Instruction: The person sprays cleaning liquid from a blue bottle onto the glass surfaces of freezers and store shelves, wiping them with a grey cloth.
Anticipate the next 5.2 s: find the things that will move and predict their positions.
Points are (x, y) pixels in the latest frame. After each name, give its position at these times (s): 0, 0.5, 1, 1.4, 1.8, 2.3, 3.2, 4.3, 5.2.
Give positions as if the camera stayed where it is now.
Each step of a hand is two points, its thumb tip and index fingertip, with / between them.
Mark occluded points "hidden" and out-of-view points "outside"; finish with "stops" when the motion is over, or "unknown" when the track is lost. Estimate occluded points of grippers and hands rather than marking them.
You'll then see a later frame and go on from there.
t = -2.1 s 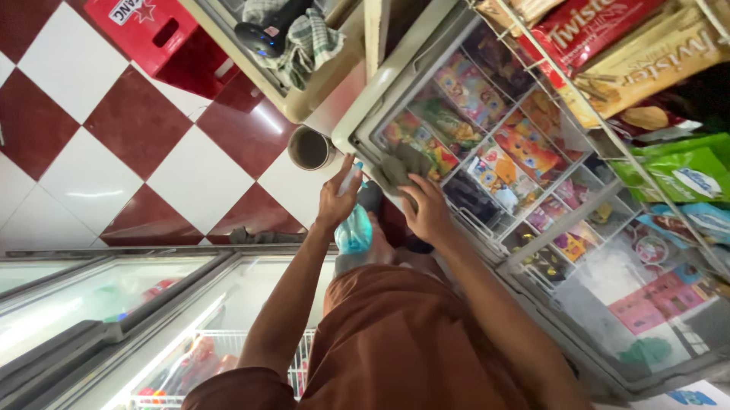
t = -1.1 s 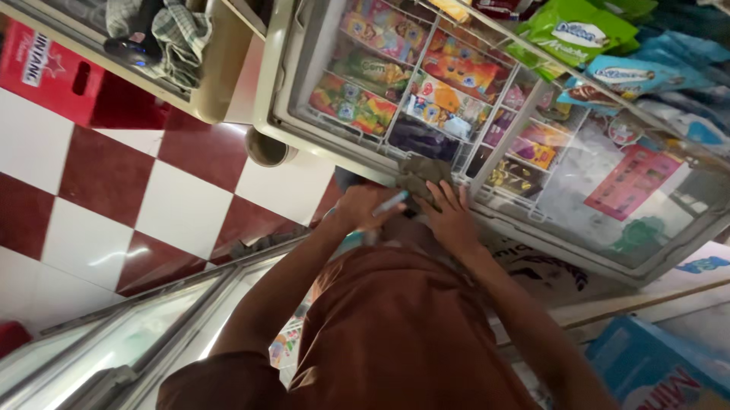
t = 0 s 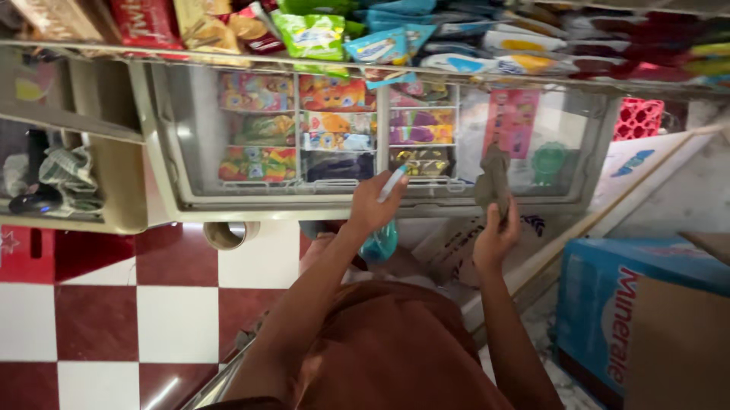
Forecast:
blue spray bottle: (381, 231) (388, 232) (377, 223) (383, 221) (386, 219) (389, 212) (422, 205) (466, 190) (487, 193)
grey cloth: (493, 182) (489, 178) (414, 110) (477, 122) (425, 126) (400, 109) (554, 111) (597, 113) (612, 169)
left hand: (405, 179)/(395, 188) (412, 182)/(401, 187) (386, 168)/(376, 149) (400, 168)/(392, 152) (402, 165)/(393, 151) (400, 157)/(389, 138) (448, 154)/(443, 143) (506, 145)/(492, 149) (546, 152)/(528, 153)
right hand: (492, 206)/(502, 192) (477, 209)/(489, 193) (401, 147)/(406, 121) (461, 155)/(467, 133) (427, 166)/(421, 144) (409, 140)/(406, 116) (519, 121)/(541, 104) (561, 128)/(580, 106) (586, 186)/(596, 178)

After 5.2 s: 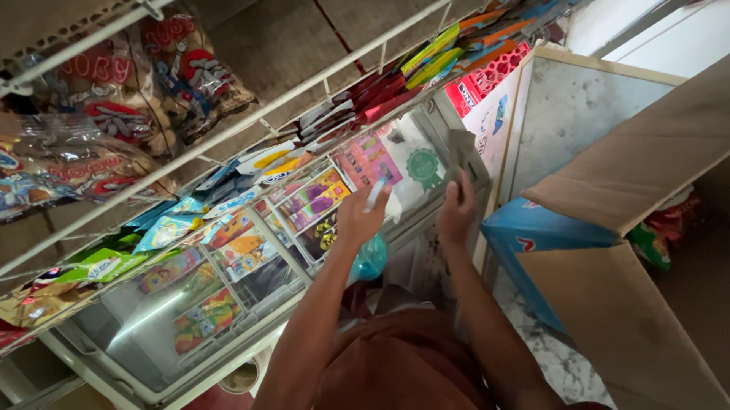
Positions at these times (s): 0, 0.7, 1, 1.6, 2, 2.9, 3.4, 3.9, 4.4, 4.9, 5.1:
blue spray bottle: (368, 251) (357, 270) (357, 276) (336, 294) (317, 303) (302, 321) (297, 321) (296, 320) (300, 318) (294, 316) (294, 318)
grey cloth: (462, 156) (422, 124) (366, 161) (334, 189) (349, 165) (294, 254) (260, 227) (319, 187) (357, 177) (345, 210) (334, 208)
left hand: (388, 190)/(381, 194) (367, 211)/(356, 197) (370, 216)/(356, 200) (334, 236)/(323, 223) (293, 255)/(276, 242) (274, 276)/(259, 264) (267, 273)/(257, 262) (275, 271)/(269, 260) (279, 267)/(279, 269) (274, 266)/(273, 261) (273, 268)/(271, 261)
right hand: (452, 183)/(457, 169) (408, 157)/(410, 137) (389, 187)/(380, 171) (361, 209)/(349, 200) (349, 204)/(341, 183) (317, 278)/(311, 267) (289, 260)/(270, 248) (320, 229)/(316, 207) (353, 217)/(349, 198) (367, 235)/(366, 229) (336, 250)/(328, 231)

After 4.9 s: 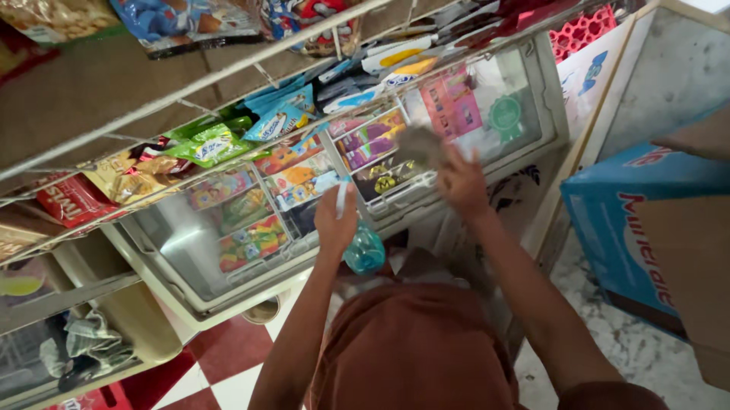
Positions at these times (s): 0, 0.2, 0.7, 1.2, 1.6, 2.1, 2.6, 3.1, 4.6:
blue spray bottle: (363, 243) (362, 244) (360, 255) (362, 262) (366, 267) (387, 251) (411, 235) (444, 231) (440, 218)
grey cloth: (421, 147) (415, 140) (406, 171) (385, 214) (380, 177) (455, 158) (436, 176) (535, 156) (474, 87)
left hand: (350, 189)/(346, 186) (350, 191)/(344, 186) (352, 202)/(349, 199) (353, 210)/(346, 211) (354, 215)/(352, 217) (383, 201)/(380, 206) (413, 180)/(409, 180) (469, 171)/(458, 176) (469, 159)/(451, 135)
right hand: (440, 176)/(440, 170) (408, 186)/(404, 164) (431, 187)/(425, 179) (397, 226)/(388, 215) (397, 190)/(391, 176) (463, 174)/(468, 158) (439, 218)/(434, 203) (537, 178)/(545, 162) (477, 120)/(478, 106)

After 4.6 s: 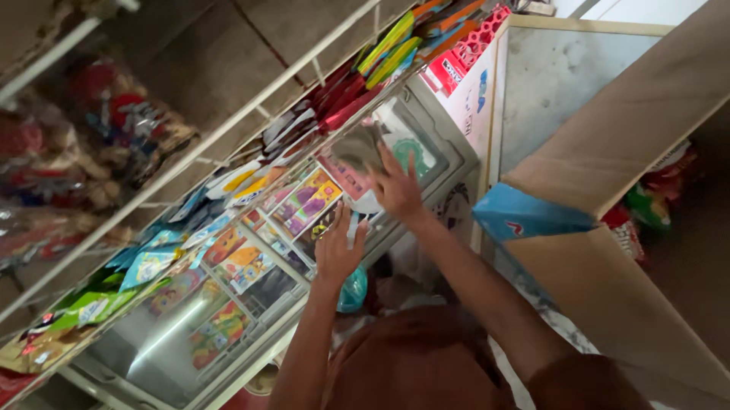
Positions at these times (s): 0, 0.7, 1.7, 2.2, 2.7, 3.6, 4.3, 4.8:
blue spray bottle: (352, 285) (361, 275) (367, 286) (331, 313) (311, 335) (300, 349) (317, 339) (343, 322)
grey cloth: (358, 149) (404, 108) (424, 156) (390, 197) (314, 270) (301, 296) (353, 254) (396, 219)
left hand: (364, 223)/(345, 202) (381, 216)/(364, 195) (374, 231)/(360, 211) (324, 265)/(307, 246) (284, 293)/(266, 280) (272, 307)/(260, 291) (319, 292)/(303, 273) (354, 270)/(341, 251)
right hand: (371, 178)/(368, 164) (394, 148)/(399, 122) (426, 199)/(424, 179) (404, 229)/(400, 217) (350, 282)/(344, 278) (321, 297)/(299, 292) (377, 264)/(365, 251) (402, 236)/(405, 222)

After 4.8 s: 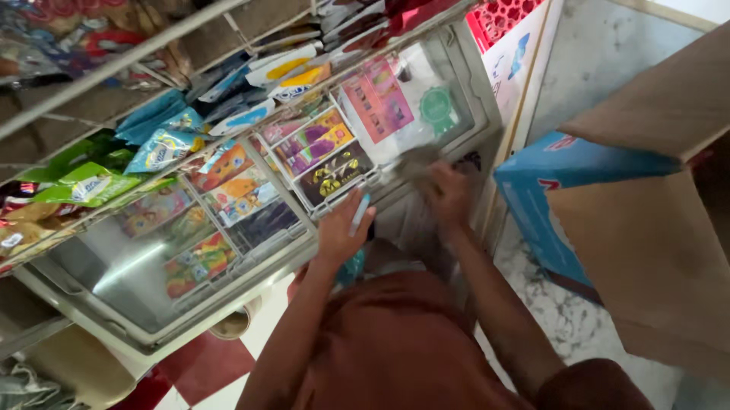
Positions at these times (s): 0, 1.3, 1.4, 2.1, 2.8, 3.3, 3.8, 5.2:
blue spray bottle: (352, 259) (367, 226) (371, 224) (397, 185) (386, 212) (332, 247) (287, 273) outside
grey cloth: (417, 166) (439, 57) (437, 59) (467, 33) (420, 146) (380, 88) (322, 209) outside
left hand: (373, 207)/(360, 187) (375, 172)/(370, 170) (381, 170)/(375, 167) (421, 129)/(412, 129) (406, 157)/(398, 157) (324, 194)/(317, 188) (269, 227)/(267, 222) outside
right hand: (421, 184)/(427, 171) (426, 94)/(432, 66) (427, 98)/(439, 68) (457, 45)/(487, 15) (413, 181)/(431, 155) (375, 126)/(385, 96) (348, 219)/(332, 206) outside

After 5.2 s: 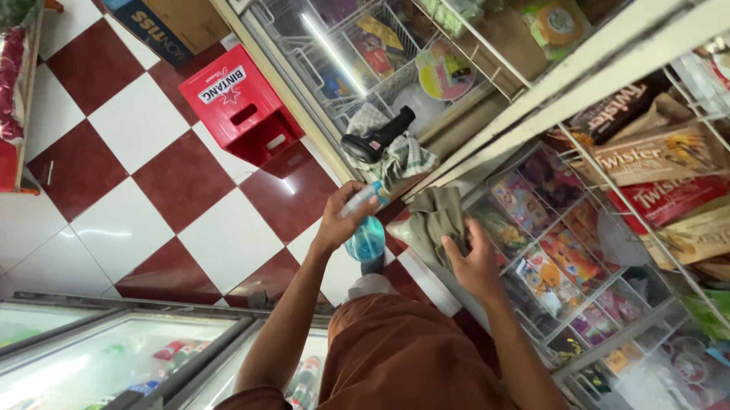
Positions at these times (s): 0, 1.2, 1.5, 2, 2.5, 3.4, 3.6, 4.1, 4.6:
blue spray bottle: (365, 231) (305, 215) (268, 184) (246, 176) (164, 170) outside outside outside outside
grey cloth: (435, 223) (344, 179) (296, 143) (279, 128) (173, 122) outside outside outside outside
black barcode scanner: (375, 139) (375, 139) (375, 139) (356, 128) (295, 122) (58, 16) outside outside outside
white and green checkered cloth: (396, 154) (396, 154) (396, 154) (355, 123) (284, 158) (82, 64) (36, 1) outside outside
left hand: (376, 200)/(372, 194) (327, 189)/(325, 172) (295, 163)/(298, 150) (271, 152)/(273, 137) (177, 137)/(179, 126) outside outside outside outside
right hand: (444, 237)/(454, 221) (373, 184)/(379, 161) (368, 164)/(378, 117) (344, 157)/(342, 115) (268, 135)/(276, 140) (21, 21)/(36, 25) outside outside outside

